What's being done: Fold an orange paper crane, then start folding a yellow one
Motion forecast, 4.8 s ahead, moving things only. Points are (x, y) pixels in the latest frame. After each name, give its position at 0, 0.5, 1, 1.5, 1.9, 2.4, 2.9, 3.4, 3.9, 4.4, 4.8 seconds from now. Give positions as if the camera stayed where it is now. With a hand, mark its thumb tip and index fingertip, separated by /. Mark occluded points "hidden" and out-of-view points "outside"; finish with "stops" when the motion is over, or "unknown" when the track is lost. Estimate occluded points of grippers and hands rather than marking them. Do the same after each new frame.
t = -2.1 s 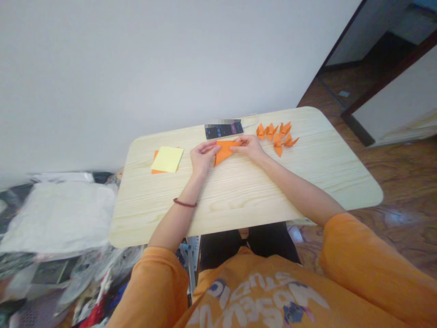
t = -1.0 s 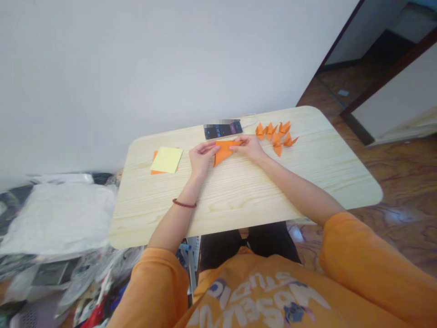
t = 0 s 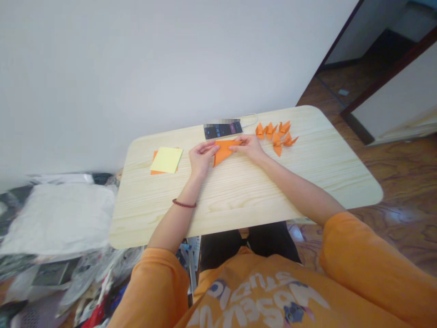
left hand: (220, 147)/(215, 142) (221, 146)/(217, 140) (222, 148)/(219, 142) (218, 143)/(213, 138) (216, 143)/(207, 138) (219, 144)/(209, 138) (222, 144)/(210, 138) (222, 144)/(211, 137) (218, 145)/(208, 138) stops
right hand: (227, 149)/(233, 147) (228, 148)/(234, 143) (229, 146)/(233, 139) (226, 151)/(229, 139) (226, 149)/(229, 138) (226, 146)/(226, 143) (232, 138)/(235, 140) (236, 133)/(240, 134) (240, 125)/(238, 134) (228, 135)/(231, 145) (222, 140)/(227, 152)

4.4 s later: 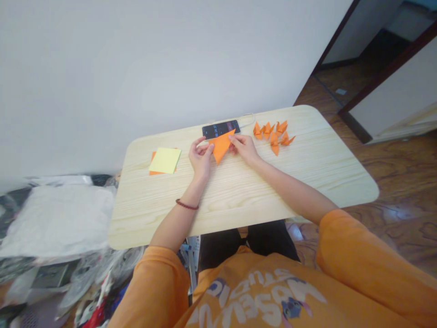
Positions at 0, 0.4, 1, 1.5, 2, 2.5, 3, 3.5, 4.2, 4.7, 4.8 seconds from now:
folded orange paper sheet: (221, 145) (220, 143) (218, 141) (214, 140) (206, 137) (215, 139) (219, 142) (222, 137) (215, 143) (217, 142) (218, 141)
left hand: (215, 143)/(204, 138) (214, 141)/(203, 138) (210, 141)/(199, 138) (205, 141)/(195, 140) (197, 140)/(188, 140) (205, 139)/(195, 138) (212, 140)/(198, 135) (221, 147)/(207, 137) (210, 151)/(201, 138) (212, 152)/(205, 138) (216, 150)/(208, 137)
right hand: (226, 135)/(229, 145) (220, 140)/(225, 152) (215, 148)/(216, 154) (212, 153)/(218, 162) (211, 164)/(215, 167) (215, 154)/(219, 156) (220, 150)/(224, 153) (223, 144)/(228, 147) (234, 136)/(236, 139) (223, 142)/(227, 145) (222, 144)/(227, 148)

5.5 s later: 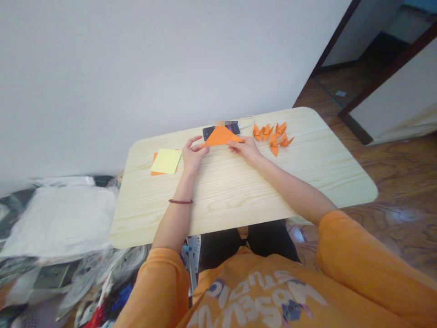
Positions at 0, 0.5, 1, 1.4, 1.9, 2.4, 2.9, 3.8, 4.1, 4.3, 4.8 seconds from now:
folded orange paper sheet: (222, 137) (225, 133) (218, 140) (223, 134) (221, 137) (218, 142) (220, 148) (217, 144) (216, 148) (216, 148) (218, 144)
left hand: (210, 147)/(202, 137) (210, 144)/(204, 137) (220, 151)/(213, 141) (207, 146)/(201, 137) (208, 140)/(209, 143) (211, 142)/(211, 145) (220, 157)/(219, 145) (215, 147)/(207, 139) (215, 146)/(209, 138) (214, 146)/(208, 137) (217, 148)/(212, 138)

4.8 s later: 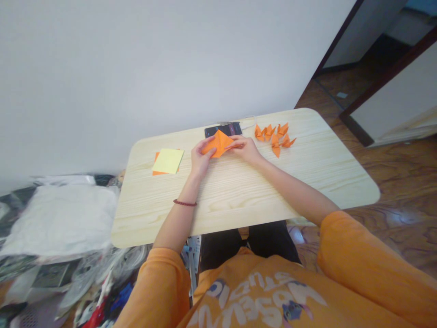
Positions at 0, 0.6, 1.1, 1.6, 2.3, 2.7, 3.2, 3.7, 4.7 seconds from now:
folded orange paper sheet: (219, 144) (224, 142) (224, 145) (222, 153) stops
left hand: (218, 148)/(213, 138) (222, 146)/(219, 147) (223, 150)/(214, 144) (220, 147)/(217, 145) (220, 148)/(213, 140) (222, 149)/(216, 140) (221, 148)/(216, 141) (221, 147)/(218, 146) (220, 147)/(215, 143)
right hand: (225, 150)/(225, 148) (228, 143)/(231, 142) (230, 141)/(233, 142) (226, 148)/(233, 147) (228, 147)/(232, 146) (226, 149)/(227, 148) (226, 148)/(230, 150) (226, 148)/(233, 150) (226, 148)/(234, 147)

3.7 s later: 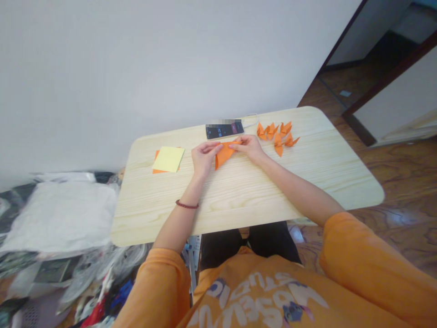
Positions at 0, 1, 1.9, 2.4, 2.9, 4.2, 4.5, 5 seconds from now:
folded orange paper sheet: (223, 153) (224, 153) (221, 144) (221, 144) (225, 144) (225, 146) (224, 145) (220, 144)
left hand: (223, 145)/(220, 144) (222, 145)/(217, 141) (213, 139)/(206, 140) (213, 139)/(205, 141) (218, 143)/(210, 146) (221, 149)/(220, 146) (221, 149)/(217, 147) (219, 144)/(202, 144)
right hand: (227, 147)/(235, 149) (227, 146)/(235, 146) (225, 147)/(226, 139) (227, 141)/(228, 145) (225, 146)/(229, 146) (241, 128)/(241, 132) (227, 141)/(233, 145) (227, 147)/(228, 148)

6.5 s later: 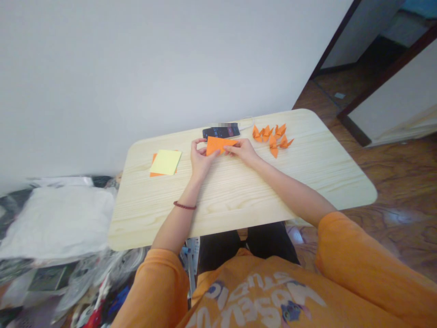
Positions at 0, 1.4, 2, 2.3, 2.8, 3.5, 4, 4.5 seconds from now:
folded orange paper sheet: (217, 145) (223, 138) (224, 135) (219, 141) (219, 141) (220, 141) (211, 139) (213, 142)
left hand: (221, 150)/(205, 142) (210, 150)/(201, 144) (201, 144)/(195, 141) (223, 152)/(212, 143) (221, 150)/(212, 144) (222, 151)/(214, 145) (214, 149)/(206, 144) (219, 151)/(211, 145)
right hand: (222, 147)/(224, 149) (227, 139)/(232, 141) (229, 137)/(233, 139) (224, 144)/(227, 146) (222, 148)/(224, 146) (222, 149)/(224, 147) (235, 136)/(237, 138) (225, 142)/(226, 144)

